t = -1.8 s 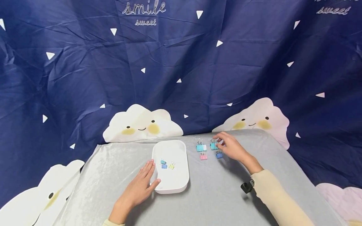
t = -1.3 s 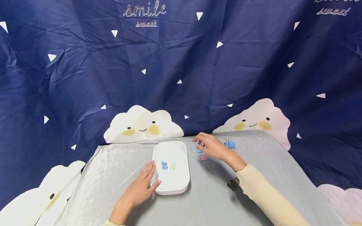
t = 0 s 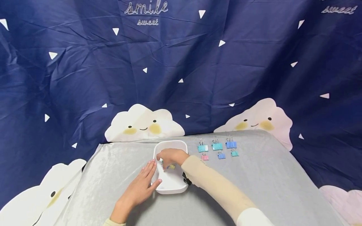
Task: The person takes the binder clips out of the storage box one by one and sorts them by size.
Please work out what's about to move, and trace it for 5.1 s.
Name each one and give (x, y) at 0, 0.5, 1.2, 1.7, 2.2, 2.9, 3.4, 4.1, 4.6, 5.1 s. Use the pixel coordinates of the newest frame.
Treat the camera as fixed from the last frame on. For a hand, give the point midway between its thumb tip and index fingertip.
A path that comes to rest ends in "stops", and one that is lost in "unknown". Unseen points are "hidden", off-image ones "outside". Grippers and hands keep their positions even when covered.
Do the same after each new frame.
small teal binder clip: hidden hidden hidden hidden (166, 153) (167, 154) (172, 155) (183, 155) (194, 155) (204, 160)
right hand: (165, 165) (171, 164) (166, 157) (167, 155) (168, 154) (170, 152) (176, 153) (188, 153) (199, 153) (208, 159)

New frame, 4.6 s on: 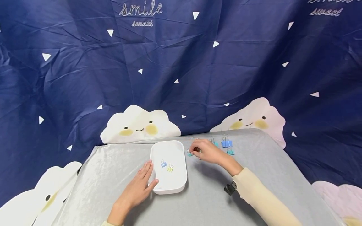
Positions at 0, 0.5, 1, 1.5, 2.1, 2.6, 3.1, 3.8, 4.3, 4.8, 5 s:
small teal binder clip: (190, 154) (200, 159) (203, 166) stops
right hand: (195, 152) (205, 159) (209, 165) (209, 167) (209, 167) (209, 167) (209, 167) (197, 153) (177, 155) (167, 158) (167, 162)

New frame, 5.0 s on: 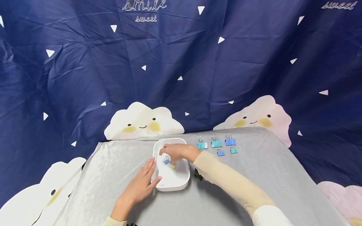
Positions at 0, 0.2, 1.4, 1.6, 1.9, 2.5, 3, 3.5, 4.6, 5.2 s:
small blue binder clip: (167, 161) (167, 161) (171, 155) (172, 151) (174, 151) (178, 149) (187, 146) (199, 148) (221, 157) (223, 164)
right hand: (170, 159) (172, 164) (174, 156) (174, 154) (177, 153) (182, 149) (191, 145) (202, 147) (224, 157) (228, 163)

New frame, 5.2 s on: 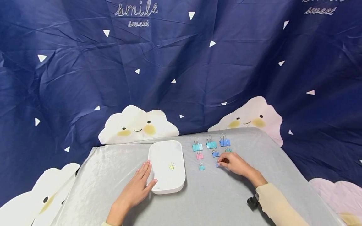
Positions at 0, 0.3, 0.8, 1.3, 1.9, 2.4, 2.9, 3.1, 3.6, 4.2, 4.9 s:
small yellow binder clip: (171, 166) (171, 166) (171, 166) (171, 166) (171, 166) (171, 166) (171, 166) (171, 166) (170, 165) (169, 164) (169, 155)
right hand: (222, 164) (222, 164) (222, 163) (215, 156) (192, 151) (175, 156) (170, 164) (171, 167) (176, 165) (174, 165) (172, 158)

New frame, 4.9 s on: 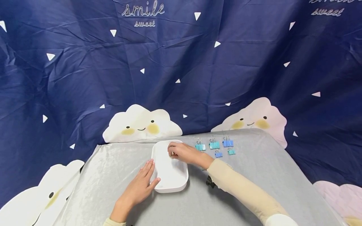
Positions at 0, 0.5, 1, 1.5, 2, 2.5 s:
small yellow binder clip: (173, 154) (180, 150) (194, 147) (214, 149) (231, 158) hidden
right hand: (175, 157) (183, 150) (199, 147) (218, 148) (236, 157) unknown

